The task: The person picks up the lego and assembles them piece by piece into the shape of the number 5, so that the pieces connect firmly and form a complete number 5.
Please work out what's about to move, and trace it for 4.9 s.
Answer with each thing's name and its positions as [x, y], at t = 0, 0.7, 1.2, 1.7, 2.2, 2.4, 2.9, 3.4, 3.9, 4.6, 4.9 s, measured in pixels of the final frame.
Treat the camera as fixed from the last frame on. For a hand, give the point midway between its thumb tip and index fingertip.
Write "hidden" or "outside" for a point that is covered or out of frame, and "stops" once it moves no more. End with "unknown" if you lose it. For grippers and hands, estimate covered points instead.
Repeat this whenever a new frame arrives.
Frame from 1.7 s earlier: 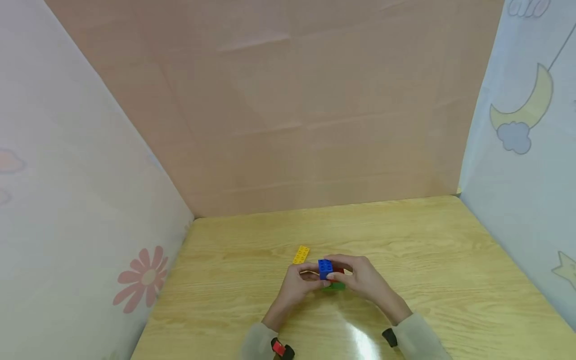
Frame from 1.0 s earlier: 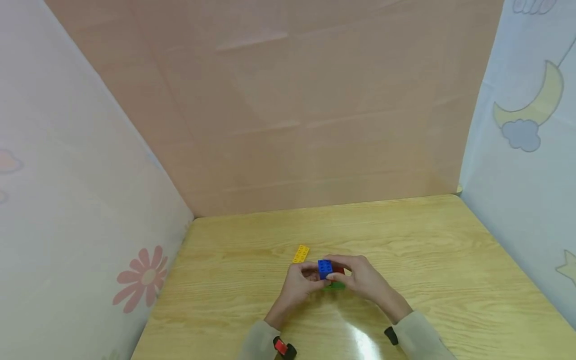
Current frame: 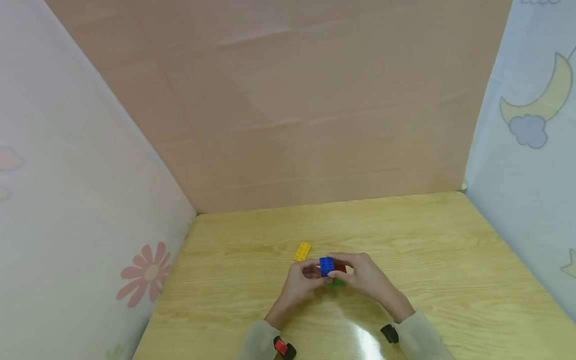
left hand: [336, 275] [336, 276] [336, 276] [336, 276] [335, 277] [335, 277] [335, 277] [324, 274] [311, 264] [308, 261] [309, 258]
right hand: [333, 268] [331, 267] [331, 267] [331, 267] [347, 272] stops

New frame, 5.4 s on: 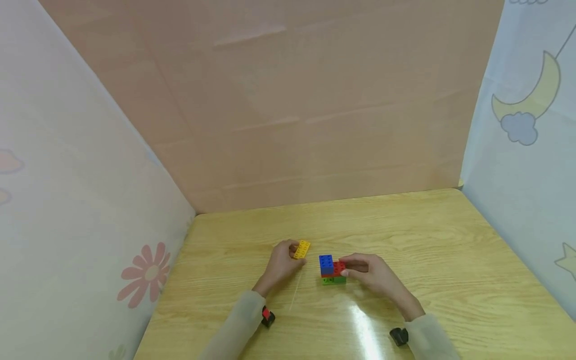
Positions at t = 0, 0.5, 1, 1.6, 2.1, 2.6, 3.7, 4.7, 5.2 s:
flat yellow lego plate: [301, 249] [303, 250] [305, 252] [307, 241] [316, 240] [325, 246] [333, 256] stops
left hand: [307, 256] [308, 259] [307, 260] [310, 249] [318, 249] [326, 255] [332, 263] stops

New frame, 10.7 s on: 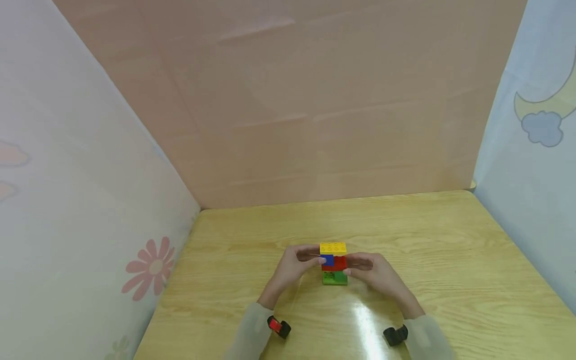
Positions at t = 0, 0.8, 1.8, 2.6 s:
blue, red and green lego stack: [334, 268] [332, 257] stops
flat yellow lego plate: [333, 248] [330, 234] stops
left hand: [329, 256] [326, 243] stops
right hand: [350, 267] [346, 257] stops

